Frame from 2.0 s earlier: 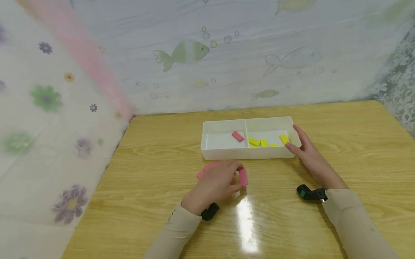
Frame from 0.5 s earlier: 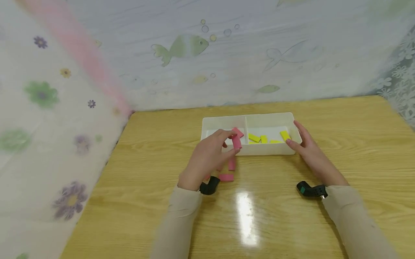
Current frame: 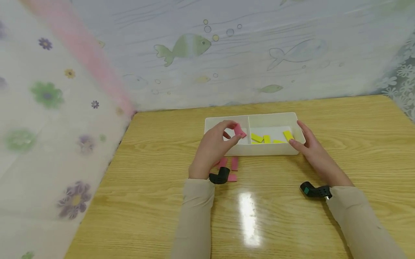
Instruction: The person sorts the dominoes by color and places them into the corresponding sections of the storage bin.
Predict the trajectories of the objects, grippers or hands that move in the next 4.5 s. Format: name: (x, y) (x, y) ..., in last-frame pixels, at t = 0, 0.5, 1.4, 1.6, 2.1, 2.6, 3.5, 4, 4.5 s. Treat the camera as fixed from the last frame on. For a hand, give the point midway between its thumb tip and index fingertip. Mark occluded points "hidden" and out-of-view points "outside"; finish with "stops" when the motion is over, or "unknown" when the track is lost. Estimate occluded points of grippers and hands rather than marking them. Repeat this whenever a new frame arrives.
pink domino: (238, 131) (237, 133) (239, 134) (240, 134) (243, 141) stops
left hand: (238, 132) (237, 134) (238, 136) (239, 138) (240, 140) (241, 139) (238, 136) (237, 137) (241, 143)

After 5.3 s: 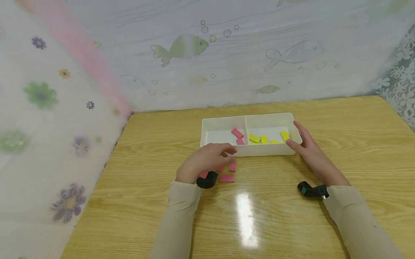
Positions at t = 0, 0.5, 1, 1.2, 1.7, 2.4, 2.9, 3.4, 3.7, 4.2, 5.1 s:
pink domino: (232, 165) (232, 165) (235, 164) (237, 165) (242, 166) (248, 170) stops
left hand: (235, 156) (235, 159) (236, 160) (238, 162) (244, 165) (249, 170) (245, 172) (246, 172) (247, 173) stops

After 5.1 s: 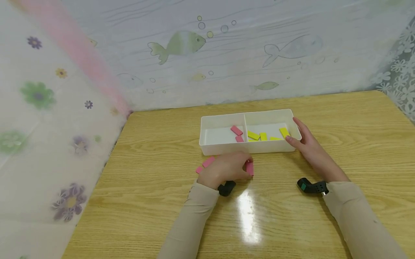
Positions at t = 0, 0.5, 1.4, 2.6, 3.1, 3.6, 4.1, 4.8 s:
pink domino: (250, 168) (249, 164) (248, 158) (244, 144) (239, 138) (236, 134) (232, 133) (231, 134)
left hand: (248, 171) (247, 169) (247, 162) (243, 145) (239, 142) (234, 137) (231, 134) (230, 134)

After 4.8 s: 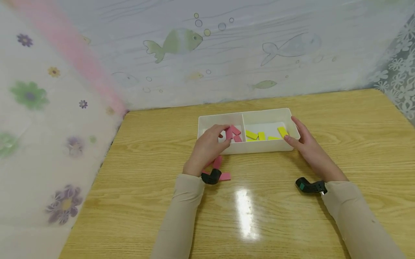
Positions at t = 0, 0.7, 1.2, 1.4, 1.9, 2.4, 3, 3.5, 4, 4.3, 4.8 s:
pink domino: (229, 134) (230, 135) hidden hidden hidden (226, 143) stops
left hand: (228, 134) (229, 139) (227, 140) (228, 141) (229, 141) (222, 133) (202, 131) (202, 134) (205, 137) (205, 142) (211, 153)

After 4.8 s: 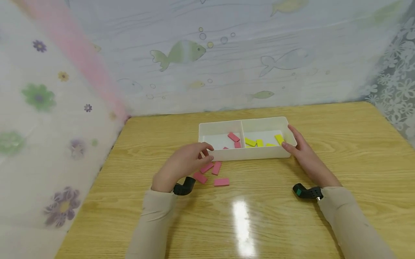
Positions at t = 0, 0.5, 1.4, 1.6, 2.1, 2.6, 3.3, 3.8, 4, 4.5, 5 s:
pink domino: (222, 182) (222, 182) (224, 182) (224, 182) (224, 181) (225, 180) (227, 170) (228, 167) (229, 165) (226, 155) (224, 150)
left hand: (211, 156) (220, 170) (224, 177) (223, 177) (222, 181) (223, 180) (228, 171) (228, 169) (228, 167) (229, 160) (226, 152)

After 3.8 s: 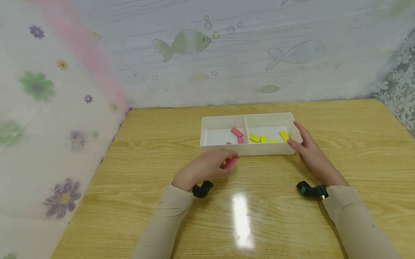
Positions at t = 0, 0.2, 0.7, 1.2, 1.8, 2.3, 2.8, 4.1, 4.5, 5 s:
pink domino: (231, 163) (232, 161) (229, 151) (228, 146) (226, 134) (232, 124) (229, 126) (230, 130) (233, 138) (233, 138)
left hand: (231, 165) (232, 164) (232, 156) (231, 149) (231, 136) (235, 126) (230, 127) stops

